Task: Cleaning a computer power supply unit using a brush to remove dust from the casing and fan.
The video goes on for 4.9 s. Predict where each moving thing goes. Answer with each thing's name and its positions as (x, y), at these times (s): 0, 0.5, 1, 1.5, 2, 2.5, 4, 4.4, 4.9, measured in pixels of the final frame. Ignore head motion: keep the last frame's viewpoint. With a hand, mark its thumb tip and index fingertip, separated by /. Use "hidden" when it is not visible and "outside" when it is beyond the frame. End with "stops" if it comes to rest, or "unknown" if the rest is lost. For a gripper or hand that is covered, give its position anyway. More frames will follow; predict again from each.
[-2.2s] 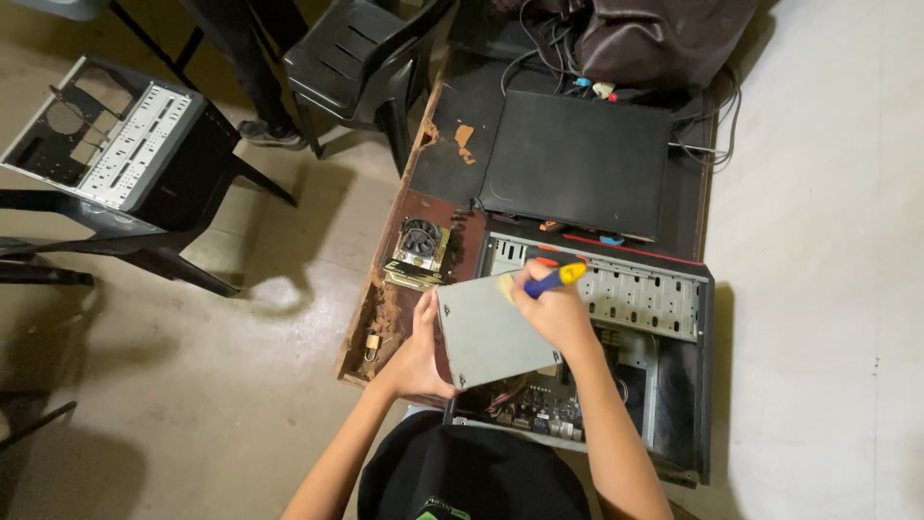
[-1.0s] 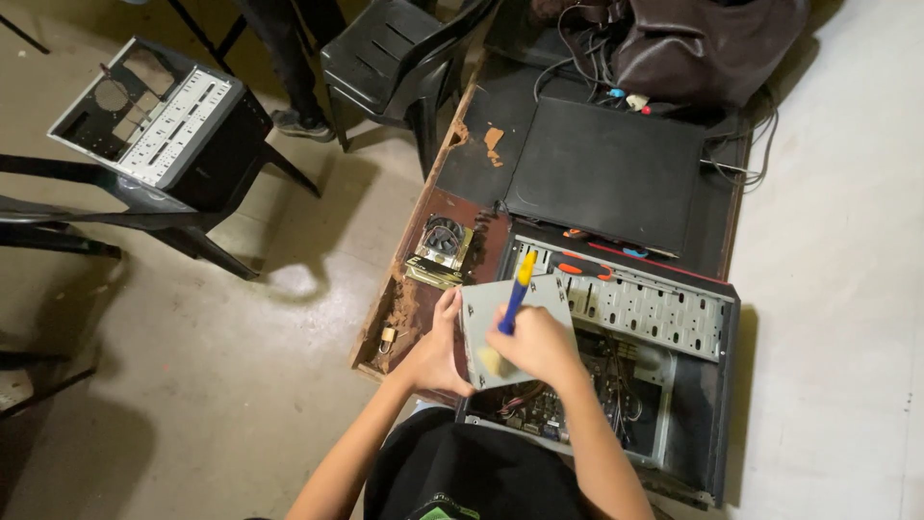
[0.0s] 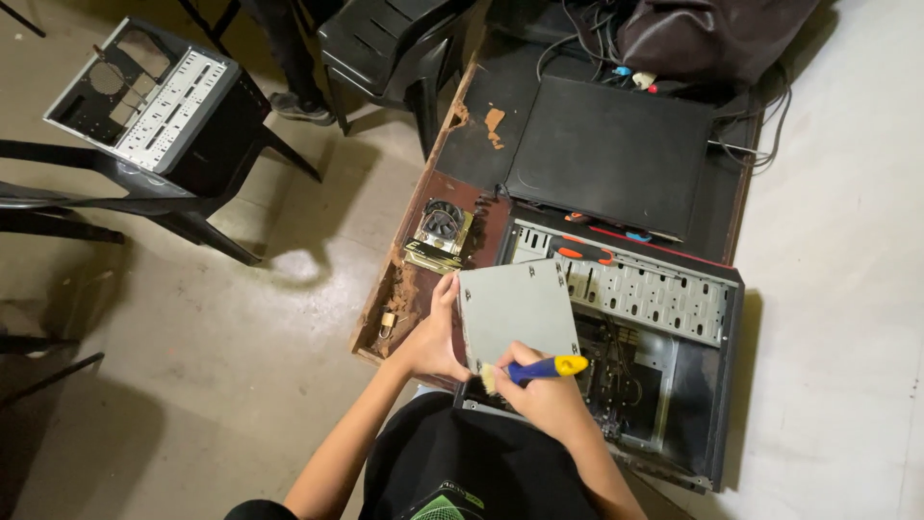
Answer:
blue and yellow paintbrush: (533, 371) (527, 375) (526, 381) (648, 366) (638, 376) (631, 368) (594, 381) (601, 363) (552, 371)
right hand: (497, 372)/(508, 379) (494, 376)/(501, 381) (492, 382)/(503, 386) (598, 353)/(593, 334) (589, 359)/(592, 355) (586, 367)/(587, 369) (531, 363)/(527, 352) (568, 348)/(567, 348) (514, 350)/(509, 339)

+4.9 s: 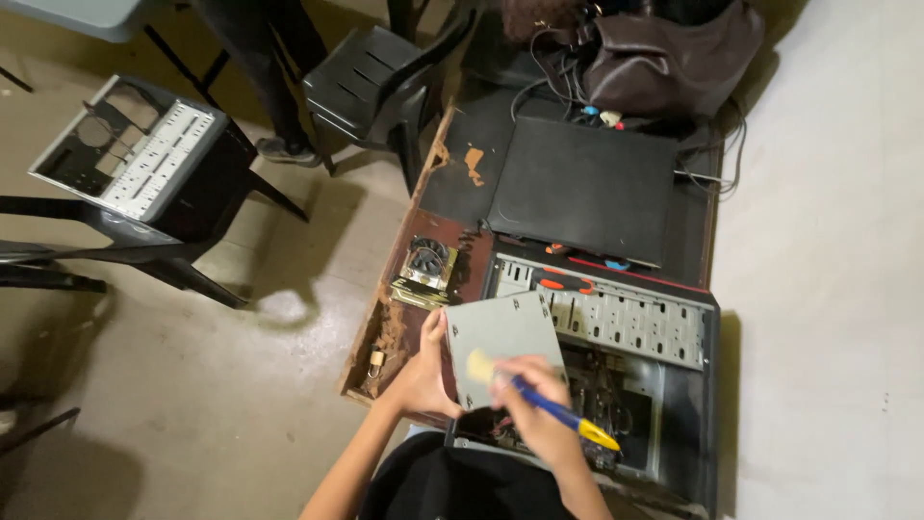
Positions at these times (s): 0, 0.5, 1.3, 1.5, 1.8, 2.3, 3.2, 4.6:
blue and yellow paintbrush: (537, 400) (616, 373) (591, 372) (602, 378) (598, 379) (504, 364) (510, 340) (505, 310)
right hand: (498, 381)/(493, 370) (589, 356)/(597, 349) (562, 358)/(567, 356) (576, 362)/(583, 359) (571, 366)/(577, 356) (474, 365)/(479, 366) (476, 340)/(481, 343) (462, 309)/(468, 306)

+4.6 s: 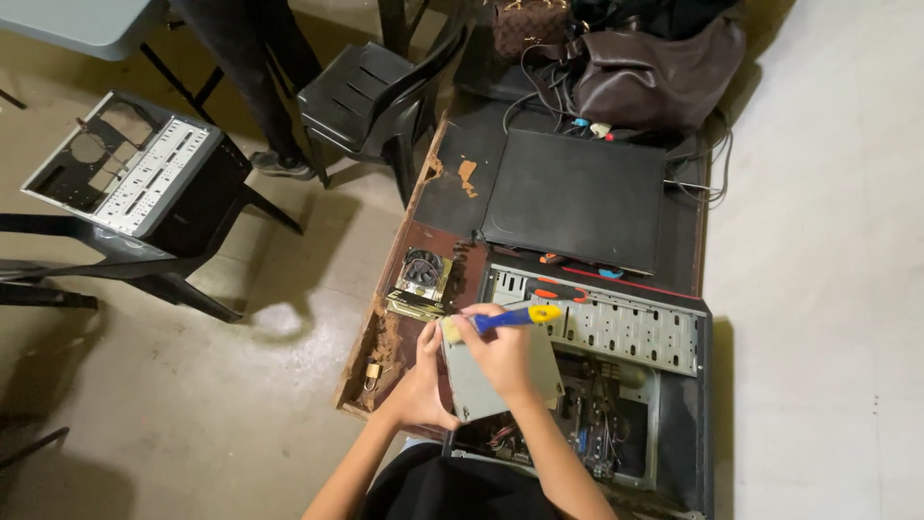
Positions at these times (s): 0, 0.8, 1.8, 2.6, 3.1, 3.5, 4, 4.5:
blue and yellow paintbrush: (500, 321) (582, 315) (578, 312) (558, 315) (493, 332) (503, 333) (508, 356) (581, 369)
right hand: (456, 320)/(463, 317) (548, 306)/(549, 306) (546, 322)/(541, 330) (524, 327)/(521, 329) (464, 346)/(465, 355) (469, 342)/(465, 354) (463, 359)/(460, 364) (542, 353)/(538, 350)

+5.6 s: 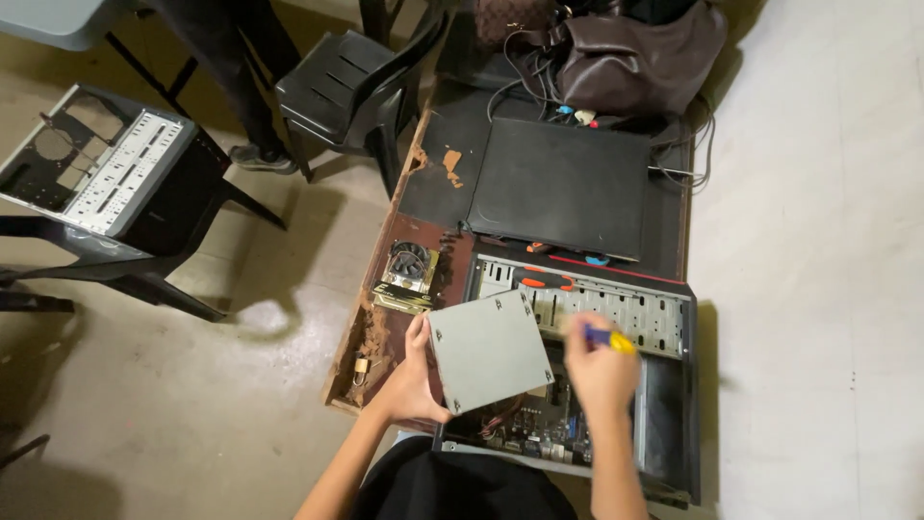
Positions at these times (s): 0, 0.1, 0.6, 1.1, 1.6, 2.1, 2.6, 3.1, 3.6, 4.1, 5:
blue and yellow paintbrush: (598, 337) (610, 333) (556, 336) (531, 332) (518, 333) (517, 328) (520, 311) (563, 293) (560, 291) (521, 316) (476, 349)
right hand: (575, 321)/(574, 323) (586, 314)/(587, 308) (534, 325)/(526, 323) (511, 322)/(513, 314) (495, 329)/(492, 320) (496, 314)/(487, 313) (496, 302)/(490, 287) (541, 283)/(532, 271) (557, 300)/(538, 285) (508, 311)/(494, 309) (456, 343)/(459, 347)

